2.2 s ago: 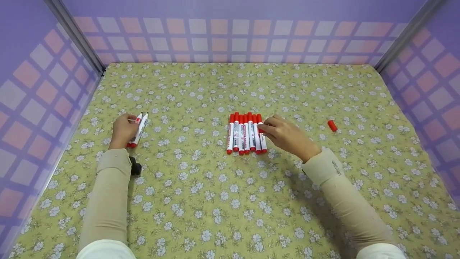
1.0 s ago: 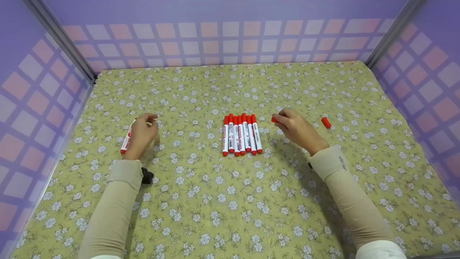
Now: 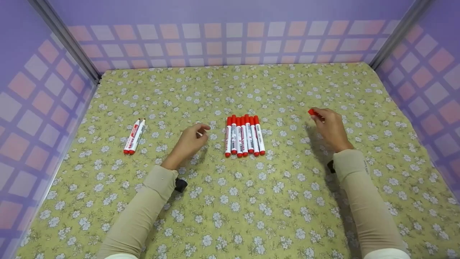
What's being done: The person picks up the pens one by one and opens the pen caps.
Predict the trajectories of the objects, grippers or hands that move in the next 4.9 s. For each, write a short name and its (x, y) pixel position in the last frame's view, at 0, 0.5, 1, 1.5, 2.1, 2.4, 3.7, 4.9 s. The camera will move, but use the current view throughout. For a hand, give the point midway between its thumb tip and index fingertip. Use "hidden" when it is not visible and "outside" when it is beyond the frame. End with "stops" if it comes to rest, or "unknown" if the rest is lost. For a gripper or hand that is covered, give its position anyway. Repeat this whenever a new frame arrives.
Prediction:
red marker cap: (313, 112) (325, 113) (332, 116) (335, 121) (334, 124) stops
left hand: (207, 129) (220, 135) (232, 147) (233, 152) (232, 153) (231, 152) (225, 133) (227, 131)
right hand: (308, 111) (322, 111) (330, 113) (333, 117) (332, 120) (334, 119) (336, 119) (337, 117)

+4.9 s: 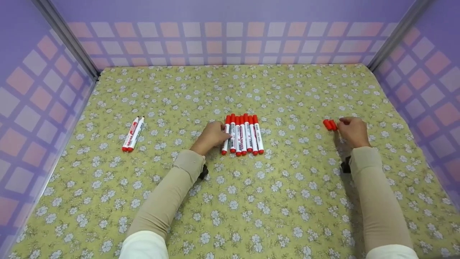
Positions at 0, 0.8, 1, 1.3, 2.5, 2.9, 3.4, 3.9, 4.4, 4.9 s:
white marker with red end: (226, 137) (224, 136) (224, 134) (224, 131) (229, 124) (227, 124) (228, 123) (229, 124) (231, 126) (233, 128)
red marker cap: (228, 119) (229, 117) (230, 115) (231, 113) (243, 120) (250, 123) (253, 124) (255, 124) (255, 125) hidden
left hand: (226, 130) (225, 128) (225, 125) (225, 123) (235, 119) (240, 119) (243, 121) (246, 121) (247, 124) (248, 126)
right hand: (335, 118) (332, 115) (330, 113) (326, 111) (279, 112) (262, 117) (252, 120) (246, 124) (247, 126) (250, 128)

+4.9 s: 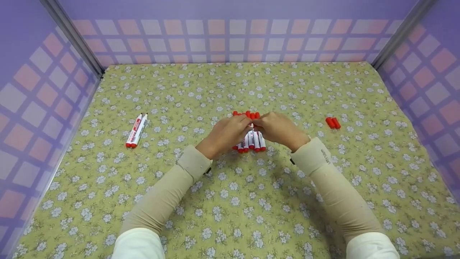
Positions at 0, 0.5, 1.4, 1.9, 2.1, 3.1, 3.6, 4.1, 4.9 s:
white marker with red end: (235, 125) (235, 126) (234, 126) (234, 127) (232, 127) (227, 127) (219, 125) (211, 121) (187, 118)
left hand: (250, 124) (249, 125) (249, 125) (248, 127) (247, 127) (240, 124) (233, 122) (220, 118) (197, 112)

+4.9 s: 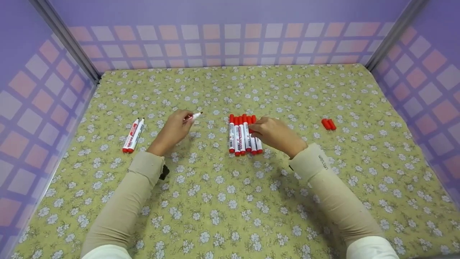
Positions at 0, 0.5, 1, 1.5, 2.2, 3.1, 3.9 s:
white marker with red end: (183, 122) (164, 119) (147, 120) (134, 124) (126, 132) (126, 133) (124, 137)
red marker cap: (252, 131) (251, 131) (251, 132) (251, 132) (250, 133) (255, 132) (271, 125)
left hand: (193, 116) (173, 111) (152, 111) (135, 116) (125, 124) (126, 123) (159, 120)
right hand: (247, 131) (246, 131) (247, 131) (248, 132) (247, 134) (250, 133) (266, 125)

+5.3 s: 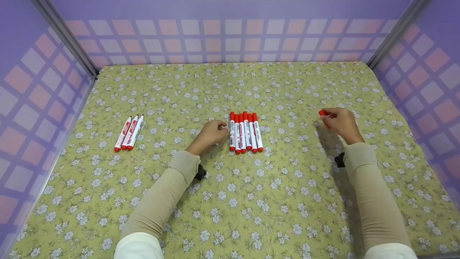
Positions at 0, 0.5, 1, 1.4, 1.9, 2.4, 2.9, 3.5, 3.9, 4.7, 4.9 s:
red marker cap: (323, 113) (332, 115) (336, 118) (337, 121) stops
white marker with red end: (232, 134) (232, 134) (232, 134) (232, 134) (232, 134) (231, 134) (231, 134) (228, 130) (223, 128) stops
red marker cap: (232, 116) (232, 116) (232, 116) (232, 116) (231, 116) (231, 116) (231, 116) (229, 114) (231, 112) (240, 116) (244, 117)
left hand: (225, 124) (229, 124) (231, 126) (232, 126) (232, 127) (231, 127) (231, 127) (226, 126) (225, 120) (234, 116) (236, 117)
right hand: (318, 111) (328, 112) (333, 116) (335, 118) (333, 119) (333, 119) (334, 118) (334, 117) (334, 115) (300, 110) (288, 112)

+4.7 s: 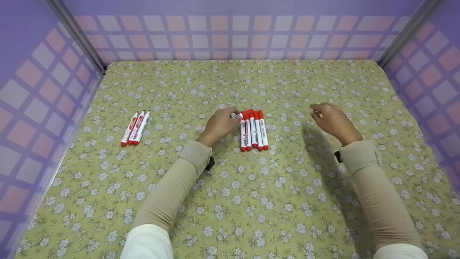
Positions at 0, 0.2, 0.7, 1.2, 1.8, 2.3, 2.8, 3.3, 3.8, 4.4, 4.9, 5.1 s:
white marker with red end: (229, 121) (229, 121) (232, 125) (235, 126) (235, 127) (237, 129) (238, 130) (238, 132) (236, 132) (229, 131) (218, 128) (214, 127)
red marker cap: (246, 113) (250, 115) (257, 123) (258, 125) hidden hidden hidden hidden hidden hidden (256, 135) (256, 135)
left hand: (239, 113) (241, 114) (246, 122) (250, 122) (251, 126) (251, 130) (252, 130) (252, 130) (250, 130) (240, 128) (229, 125) (222, 122)
right hand: (307, 108) (295, 110) (269, 121) (254, 125) (254, 128) stops

